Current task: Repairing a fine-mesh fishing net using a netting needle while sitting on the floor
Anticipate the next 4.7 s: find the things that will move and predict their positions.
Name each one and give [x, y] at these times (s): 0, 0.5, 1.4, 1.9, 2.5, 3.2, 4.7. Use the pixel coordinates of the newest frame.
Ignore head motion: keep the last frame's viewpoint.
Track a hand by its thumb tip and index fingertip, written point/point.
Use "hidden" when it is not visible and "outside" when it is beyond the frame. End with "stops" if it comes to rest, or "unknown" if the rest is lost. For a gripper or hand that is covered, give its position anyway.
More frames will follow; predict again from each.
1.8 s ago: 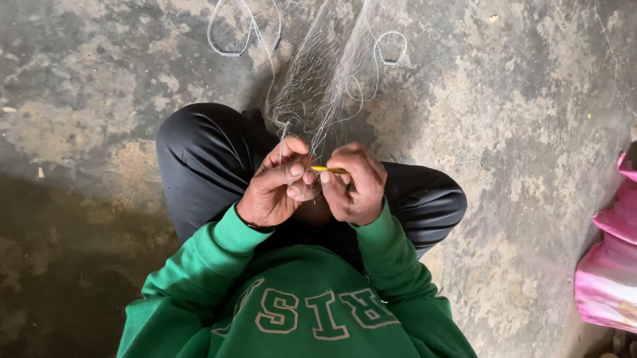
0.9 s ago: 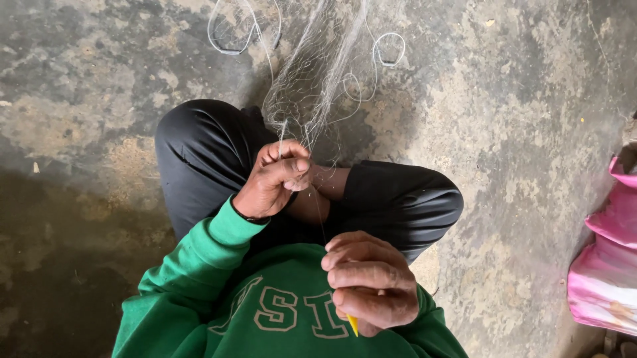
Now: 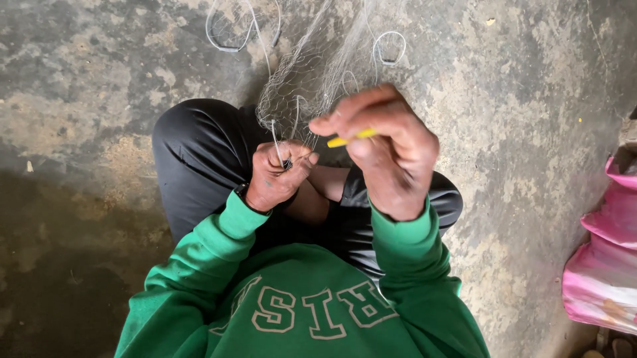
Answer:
yellow netting needle: [362, 135] [303, 118] [317, 140] [340, 195] [314, 201] [431, 210] [317, 171]
fine-mesh fishing net: [306, 85] [301, 72] [313, 74] [315, 69] [322, 72] stops
left hand: [314, 156]/[304, 167] [295, 145]/[293, 156] [308, 147]/[308, 151] [308, 141]/[309, 146] [313, 148]/[313, 155] [311, 151]/[307, 160] [301, 146]/[299, 174]
right hand: [356, 137]/[343, 134] [304, 114]/[313, 115] [314, 138]/[315, 128] [334, 207]/[333, 198] [311, 203]/[304, 194] [426, 214]/[416, 206] [334, 177]/[331, 176]

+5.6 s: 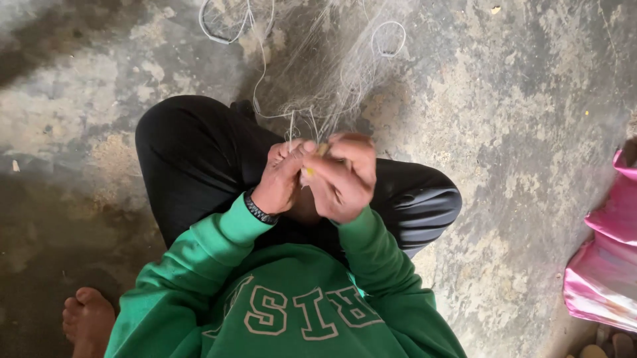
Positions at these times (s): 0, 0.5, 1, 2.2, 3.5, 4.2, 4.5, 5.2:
yellow netting needle: [314, 164] [343, 242] [349, 201] [333, 231] [363, 138] [375, 184] [374, 176] [380, 175]
fine-mesh fishing net: [324, 75] [339, 83] [316, 94] [330, 97] [315, 89] [288, 85] [298, 83] [291, 80]
left hand: [310, 144]/[308, 167] [292, 155]/[298, 161] [288, 179]/[280, 171] [248, 153]/[259, 154] [281, 158]/[290, 166] [248, 144]/[250, 152] [258, 141]/[261, 147] [255, 145]/[257, 153]
right hand: [310, 159]/[307, 161] [343, 247]/[331, 247] [350, 203]/[341, 199] [333, 230]/[329, 233] [330, 133]/[329, 132] [352, 178]/[347, 178] [360, 176]/[353, 175] [365, 179]/[358, 178]

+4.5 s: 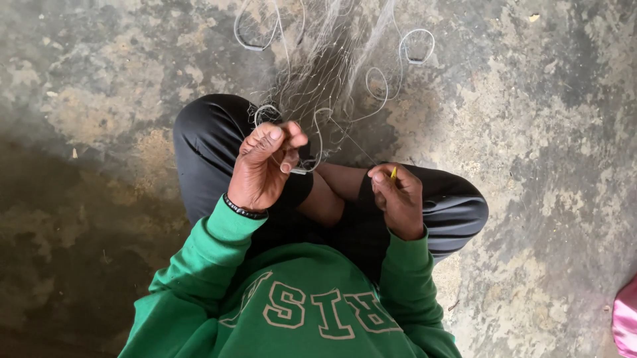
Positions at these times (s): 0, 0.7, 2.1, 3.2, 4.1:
yellow netting needle: [393, 175] [399, 173] [339, 166] [341, 168] [428, 240]
left hand: [280, 133]/[282, 138] [277, 134]/[278, 142] [327, 204]/[308, 171] [324, 205]/[305, 175] [306, 155]/[302, 151]
right hand: [379, 174]/[372, 173] [384, 177]/[377, 176] [325, 161]/[327, 162] [325, 158]/[327, 163] [432, 243]/[428, 237]

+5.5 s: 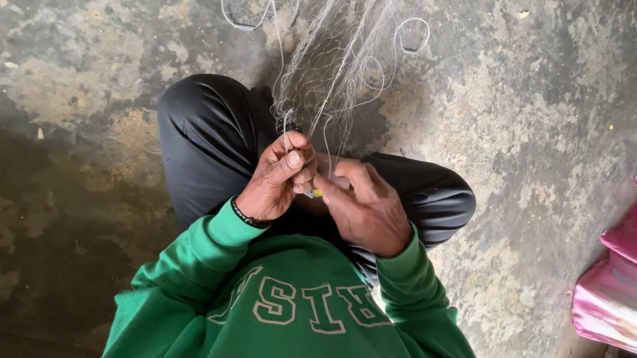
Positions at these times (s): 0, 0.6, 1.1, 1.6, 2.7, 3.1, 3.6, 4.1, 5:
yellow netting needle: [318, 192] [342, 153] [316, 151] [424, 280] [464, 260] [485, 240] [357, 137] [439, 197] [330, 164]
fine-mesh fishing net: [323, 72] [332, 68] [333, 68] [324, 69] [306, 75] [314, 69] [324, 74] [320, 72] [320, 77]
left hand: [301, 155]/[305, 143] [306, 145]/[312, 148] [307, 120]/[324, 154] [303, 131]/[298, 136] [249, 127]/[253, 122] [257, 137]/[265, 134] [272, 153]/[283, 154] [286, 148]/[282, 160] [301, 166]/[287, 157]
right hand: [327, 191]/[314, 179] [329, 145]/[311, 136] [320, 146]/[319, 146] [449, 288]/[433, 282] [461, 265]/[451, 264] [465, 240]/[458, 235] [353, 126]/[363, 117] [467, 197]/[460, 192] [337, 170]/[328, 160]

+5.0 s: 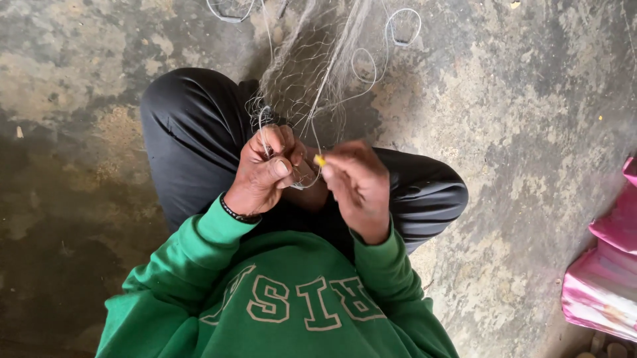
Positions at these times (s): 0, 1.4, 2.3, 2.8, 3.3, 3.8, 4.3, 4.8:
yellow netting needle: [320, 161] [325, 193] [318, 216] [323, 197] [330, 176] [336, 155] [490, 144] [356, 198]
fine-mesh fishing net: [309, 72] [308, 76] [319, 70] [324, 70] [326, 71] [328, 70] [320, 74] [314, 75]
left hand: [292, 164]/[277, 154] [257, 124]/[278, 145] [313, 158]/[293, 153] [293, 131]/[293, 151] [299, 131]/[306, 153] [311, 131]/[312, 144] [295, 132]/[284, 146] [272, 119]/[271, 134]
right hand: [328, 167]/[319, 157] [319, 188]/[312, 175] [319, 222]/[310, 197] [351, 155]/[327, 143] [332, 139]/[314, 129] [334, 152]/[335, 146] [513, 140]/[501, 135] [347, 197]/[334, 185]

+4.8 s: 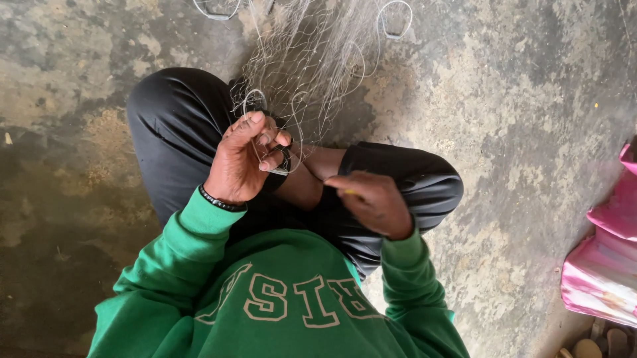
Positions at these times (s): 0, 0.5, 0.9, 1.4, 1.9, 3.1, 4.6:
yellow netting needle: [349, 192] [348, 193] [359, 177] [361, 179] [339, 201] hidden [351, 117]
fine-mesh fishing net: [302, 68] [307, 76] [311, 77] [308, 77] [318, 73] [308, 18] [330, 9]
left hand: [260, 114]/[260, 129] [251, 128]/[267, 140] [260, 135]/[278, 147] [242, 125]/[259, 136] [271, 142]/[262, 134] [246, 130]/[242, 118] [292, 133]/[280, 116]
right hand: [340, 191]/[327, 179] [328, 187]/[316, 170] [331, 168]/[339, 143] [335, 171]/[335, 152] [318, 189]/[313, 171] [313, 198]/[299, 189] [341, 110]/[340, 101]

